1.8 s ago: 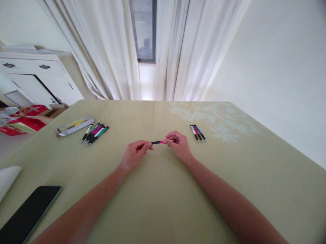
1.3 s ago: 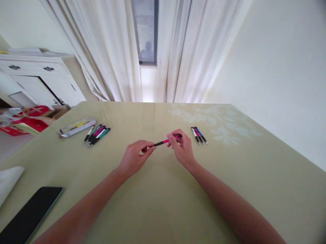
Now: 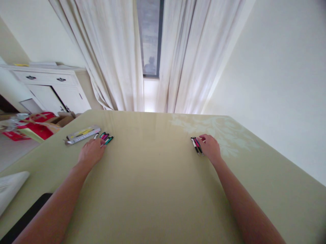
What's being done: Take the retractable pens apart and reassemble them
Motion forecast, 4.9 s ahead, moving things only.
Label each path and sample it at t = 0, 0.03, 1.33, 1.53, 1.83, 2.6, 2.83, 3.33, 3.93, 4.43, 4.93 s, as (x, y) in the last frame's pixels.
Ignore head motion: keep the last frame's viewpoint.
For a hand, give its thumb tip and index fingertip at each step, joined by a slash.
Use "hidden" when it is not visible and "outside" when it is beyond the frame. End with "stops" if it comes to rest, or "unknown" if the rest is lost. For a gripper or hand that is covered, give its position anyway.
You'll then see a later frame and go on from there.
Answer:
pink pen with black grip: (202, 140) (202, 140) (205, 147) stops
teal pen barrel: (110, 140) (110, 140) (159, 156) (160, 157) (159, 157) (160, 158) (162, 154) (173, 146) hidden hidden (169, 153)
black pen grip section: hidden hidden (151, 156) (151, 158) (152, 158) (147, 160) (146, 158) (143, 153) (142, 158) (142, 157) (138, 154)
thin ink refill: hidden hidden hidden hidden hidden hidden (154, 156) (149, 150) (155, 156) (155, 155) (152, 151)
left hand: (104, 145)/(103, 144) (104, 145)/(104, 144) (150, 154)/(147, 160) (151, 155)/(149, 161) (153, 157)/(151, 162) (154, 160)/(153, 160) (149, 155)/(152, 156) (145, 151)/(147, 153) (153, 156)/(147, 160) (151, 156)/(149, 158) (145, 151)/(144, 153)
right hand: (197, 136)/(197, 138) (192, 136)/(193, 138) (158, 159)/(159, 158) (159, 158)/(159, 157) (158, 158)/(158, 157) (159, 158)/(159, 157) (164, 154)/(161, 153) (169, 147)/(166, 145) (161, 156)/(161, 152) (161, 155)/(160, 156) (163, 153)/(163, 152)

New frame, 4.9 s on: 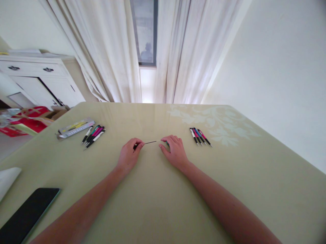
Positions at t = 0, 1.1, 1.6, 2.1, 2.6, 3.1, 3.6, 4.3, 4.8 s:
black pen grip section: (136, 146) hidden hidden hidden hidden hidden (151, 155) (148, 154) (146, 153)
thin ink refill: (150, 142) (154, 152) (151, 145) (151, 144) (149, 142) (147, 142) stops
left hand: (143, 143)/(142, 145) (154, 154)/(153, 157) (152, 151)/(151, 154) (151, 151)/(151, 153) (150, 150)/(149, 152) (152, 150)/(151, 152) (156, 156)/(155, 157) (156, 154)/(155, 155) (155, 153)/(155, 148)
right hand: (161, 144)/(161, 143) (170, 142)/(168, 140) (168, 142)/(167, 138) (169, 143)/(167, 138) (169, 144)/(167, 142) (160, 147)/(160, 145) (158, 155)/(155, 157) (159, 155)/(159, 156) (159, 151)/(159, 152)

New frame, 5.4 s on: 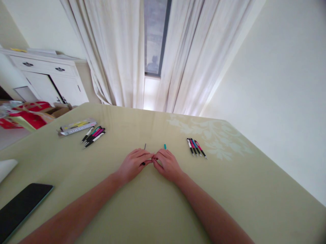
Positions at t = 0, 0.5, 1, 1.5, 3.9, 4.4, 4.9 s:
black pen grip section: (144, 163) (142, 152) (145, 151) (147, 148) (158, 148) stops
left hand: (151, 161)/(155, 156) (149, 153)/(150, 151) (150, 153)/(152, 153) (154, 148)/(153, 150) unknown
right hand: (154, 159)/(153, 161) (164, 148)/(162, 147) (165, 149)/(163, 147) (166, 148)/(164, 147) (160, 153)/(162, 155) stops

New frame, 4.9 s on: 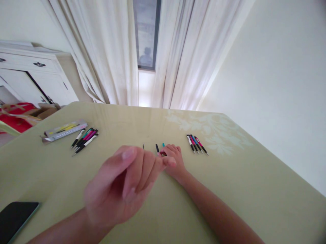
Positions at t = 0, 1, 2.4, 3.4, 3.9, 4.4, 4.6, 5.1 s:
thin ink refill: (144, 147) (144, 147) (142, 150) (156, 152) (159, 151) (158, 152) (156, 153) (155, 155)
right hand: (160, 153)/(161, 155) (163, 147)/(164, 152) (160, 151)/(160, 153) (159, 153)/(159, 157) (159, 152)/(158, 154) (158, 152)/(157, 154) (156, 153)/(156, 155) (155, 156)/(155, 158)

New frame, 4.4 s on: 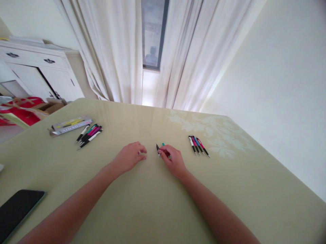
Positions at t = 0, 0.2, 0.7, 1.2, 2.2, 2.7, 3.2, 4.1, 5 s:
black pen grip section: (158, 150) (158, 150) (158, 150) (158, 150) (156, 150) (151, 145) (150, 145) (149, 144) (151, 148)
small metal spring: hidden hidden (152, 151) (151, 150) (160, 145) (157, 145) (157, 146) (157, 147) hidden
left hand: (145, 154)/(145, 154) (146, 154)/(146, 156) (151, 149)/(153, 150) (150, 148)/(152, 150) (155, 157)/(156, 157) (147, 146)/(153, 144) (146, 145)/(151, 143) (145, 144)/(150, 143) (149, 150)/(155, 148)
right hand: (160, 151)/(159, 153) (158, 152)/(158, 154) (157, 155)/(157, 156) (157, 155)/(157, 157) (162, 149)/(161, 150) (160, 149)/(160, 151) (160, 150)/(159, 151) (159, 150)/(159, 151) (165, 145)/(164, 144)

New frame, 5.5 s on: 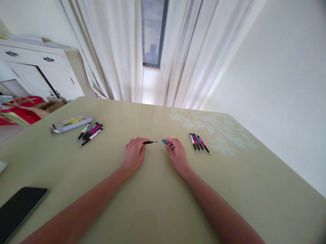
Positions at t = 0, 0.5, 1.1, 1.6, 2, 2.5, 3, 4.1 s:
teal pen barrel: (167, 144) (166, 144) (163, 146) (162, 147) stops
black pen grip section: (148, 142) (149, 143) (153, 145) (153, 146) (154, 147) (153, 149) (154, 146) (154, 146)
left hand: (145, 144)/(150, 142) (145, 145)/(151, 142) (148, 145)/(154, 143) (151, 146)/(153, 146) (151, 147)/(152, 145) (153, 149)/(154, 147) (151, 146)/(151, 142) (149, 143)/(149, 143)
right hand: (167, 145)/(164, 141) (167, 146)/(162, 142) (165, 148)/(159, 145) stops

